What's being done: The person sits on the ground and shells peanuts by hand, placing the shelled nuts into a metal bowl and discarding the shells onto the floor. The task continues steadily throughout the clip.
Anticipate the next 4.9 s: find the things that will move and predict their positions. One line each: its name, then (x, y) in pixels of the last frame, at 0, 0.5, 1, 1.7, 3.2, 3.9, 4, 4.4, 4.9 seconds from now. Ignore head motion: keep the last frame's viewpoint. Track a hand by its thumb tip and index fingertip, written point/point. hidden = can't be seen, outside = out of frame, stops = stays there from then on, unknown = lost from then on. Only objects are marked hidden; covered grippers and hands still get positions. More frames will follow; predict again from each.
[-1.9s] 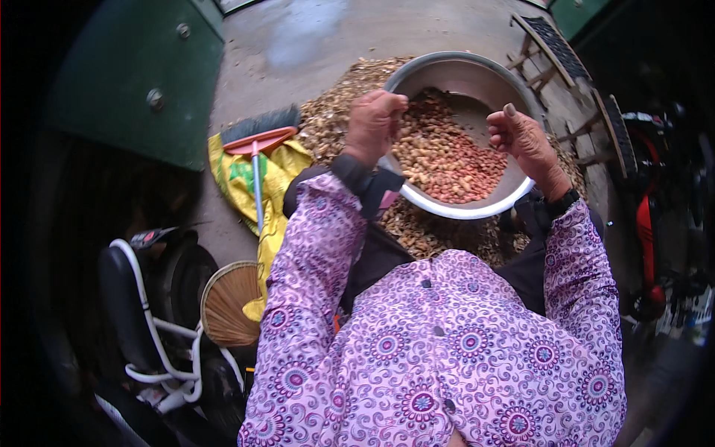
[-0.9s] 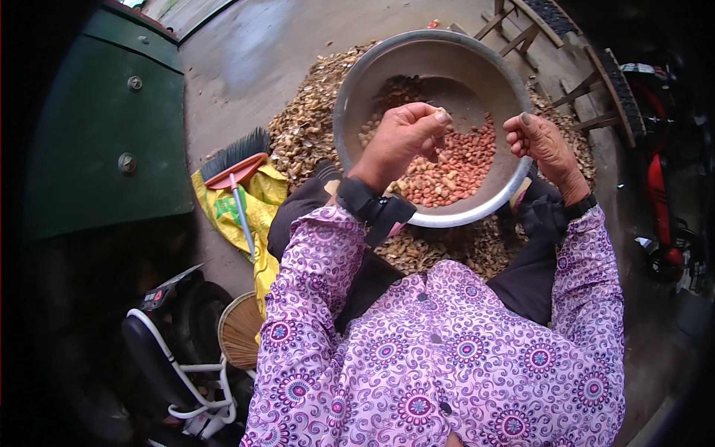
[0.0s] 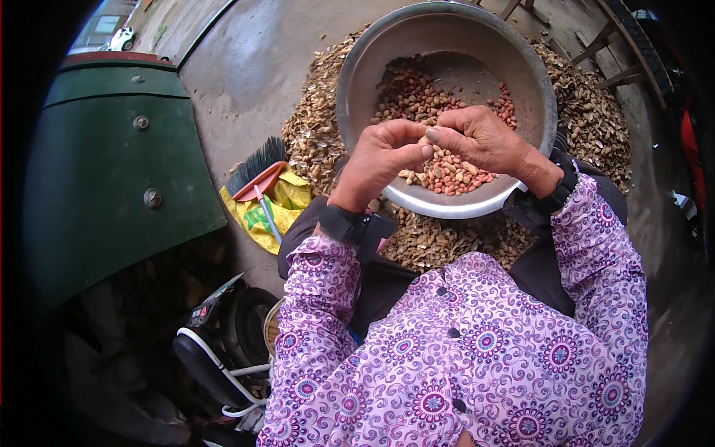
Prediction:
peanut pod: (426, 141) (407, 131) (382, 142) (376, 152) (381, 167) hidden hidden hidden hidden
left hand: (430, 150)/(432, 137) (406, 140)/(413, 132) (375, 151)/(382, 138) unknown
right hand: (431, 136)/(443, 145) (415, 128)/(424, 134) (387, 136)/(398, 149) (382, 146)/(391, 167) (382, 162)/(387, 184) (378, 162)/(389, 179) (380, 165)/(389, 175) (436, 145)/(436, 151) (522, 56)/(494, 59)

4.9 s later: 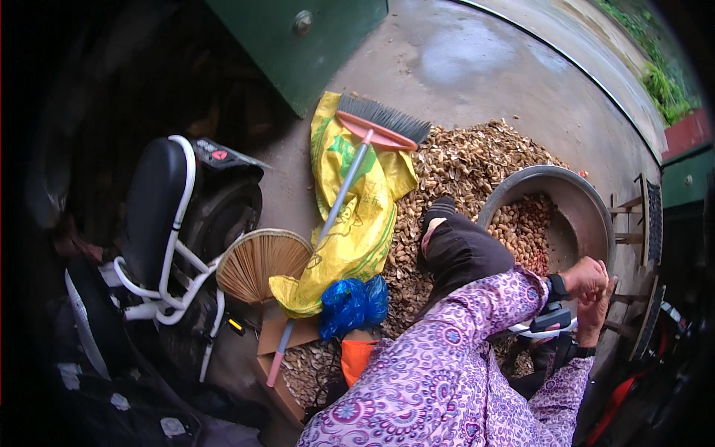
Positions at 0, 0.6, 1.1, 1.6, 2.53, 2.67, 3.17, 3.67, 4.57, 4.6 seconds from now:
left hand: (605, 285)/(603, 289) (611, 299)/(604, 306) (613, 301)/(608, 299) (616, 286)/(609, 285) (544, 248)/(539, 248) (542, 234)/(538, 235) (560, 226)/(555, 232) (567, 226)/(562, 227) (567, 236)/(573, 243) (566, 234)/(572, 241)
right hand: (617, 279)/(600, 262) (613, 304)/(608, 290) (624, 299)/(603, 286) (623, 284)/(602, 263) (558, 245)/(539, 254) (558, 235)/(535, 245) (572, 231)/(544, 236) (576, 225)/(546, 226) (569, 237)/(554, 228) (565, 237)/(553, 229)

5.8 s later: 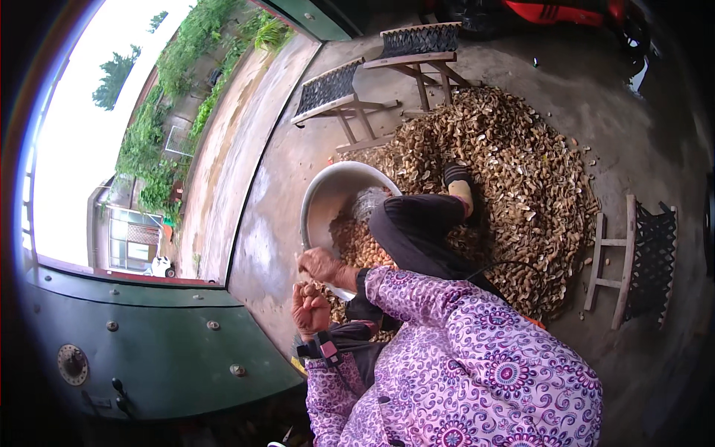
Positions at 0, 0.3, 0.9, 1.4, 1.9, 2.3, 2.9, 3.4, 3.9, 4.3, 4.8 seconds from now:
large metal bowl: (353, 227) (353, 227) (353, 227) (353, 227) (353, 227) (353, 227) (353, 227) (371, 225) (371, 216) (384, 196) (388, 196)
peanut pod: (304, 276) hidden hidden hidden (452, 121) (446, 124) (418, 219) hidden hidden hidden hidden
peanut pod: hidden hidden hidden (334, 249) (341, 244) (340, 245) (359, 298) (333, 294) (300, 291) hidden hidden
left hand: (292, 286)/(299, 284) (298, 282)/(305, 280) (331, 255)/(336, 256) (333, 247)/(338, 250) (337, 245)/(334, 249) (338, 245)/(338, 248) (360, 300)/(359, 299) (332, 298)/(337, 298) (299, 292)/(307, 292) (297, 290)/(308, 290) (293, 291)/(302, 291)
right hand: (295, 259)/(301, 274) (325, 245)/(327, 262) (395, 202)/(400, 208) (455, 101)/(462, 114) (448, 106)/(453, 117) (441, 107)/(446, 120) (412, 210)/(424, 214) (419, 276)/(435, 279) (431, 236)/(430, 253) (451, 184)/(456, 199) (460, 189)/(466, 206)

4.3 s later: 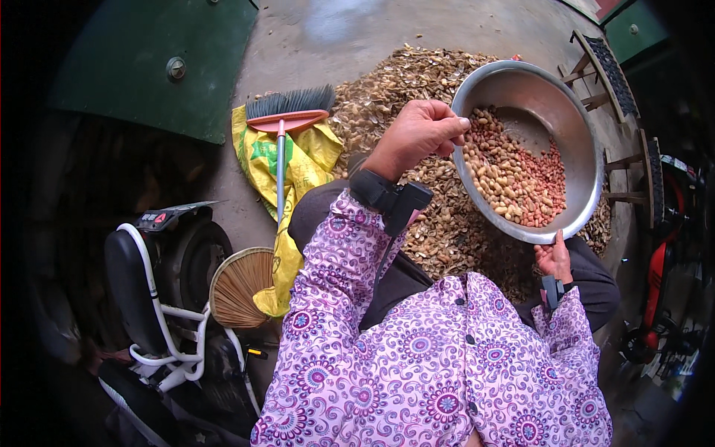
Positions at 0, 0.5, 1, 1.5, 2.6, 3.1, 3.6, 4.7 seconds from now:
peanut pod: hidden hidden hidden hidden hidden (531, 151) (556, 179) (548, 170)
left hand: (465, 121)/(463, 133) (459, 113)/(459, 127) (463, 106)/(465, 121) (438, 92)/(445, 102) (445, 99)/(450, 107) (534, 151)/(528, 155) (556, 182)/(549, 180) (550, 177)/(546, 174)
right hand: (559, 228)/(543, 231) (552, 233)/(534, 238) (532, 217)/(526, 229) (512, 216)/(510, 216) (532, 188)/(532, 190) (561, 167)/(556, 168) (563, 178)/(552, 185) (559, 166)/(537, 166)

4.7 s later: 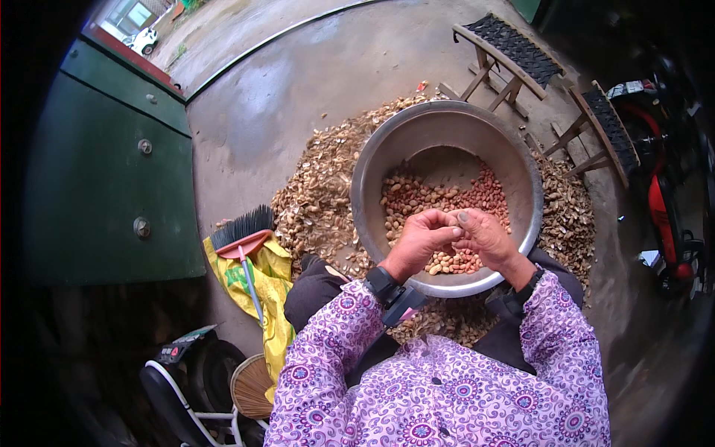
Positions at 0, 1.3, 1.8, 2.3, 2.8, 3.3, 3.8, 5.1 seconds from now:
peanut pod: (456, 221) (447, 216) (457, 223) (452, 221) (451, 223) (428, 226) (386, 249) hidden
left hand: (458, 229)/(456, 226) (455, 220)/(452, 216) (457, 230)/(450, 228) (452, 226)/(449, 227) (445, 222)/(447, 220) (424, 225)/(425, 220) (384, 248)/(379, 233) (413, 262)/(414, 248)
right hand: (464, 215)/(447, 220) (482, 198)/(442, 216) (462, 215)/(445, 236) (455, 219)/(450, 235) (460, 216)/(457, 233) (438, 224)/(435, 228) (446, 207)/(441, 213) (497, 234)/(498, 230)

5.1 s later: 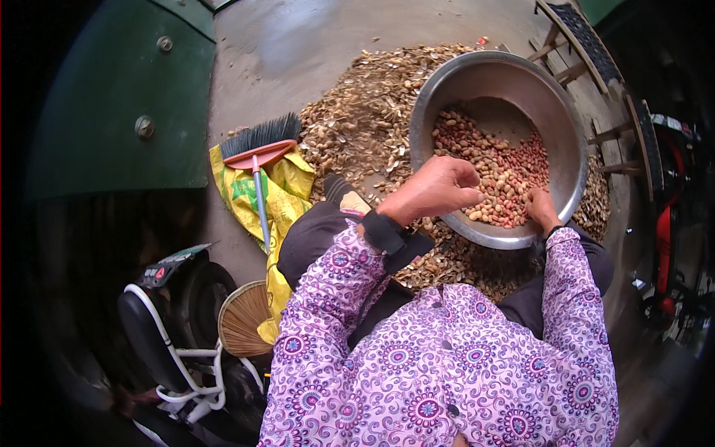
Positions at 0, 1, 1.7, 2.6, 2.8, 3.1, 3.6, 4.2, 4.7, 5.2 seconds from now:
left hand: (478, 198)/(476, 185) (568, 192)/(568, 180) (581, 183)/(571, 186) (586, 172)/(581, 168) (582, 171)/(579, 164) (578, 154)/(569, 155) (551, 156)/(548, 166) (536, 171)/(530, 167) (521, 157)/(524, 159) (515, 154)/(521, 158)
right hand: (527, 201)/(529, 198) (579, 175)/(572, 182) (595, 166)/(585, 168) (607, 154)/(555, 135) (600, 154)/(546, 128) (584, 149)/(541, 133) (568, 141)/(525, 141) (540, 152)/(532, 166) (532, 144)/(528, 160) (533, 147)/(526, 158)

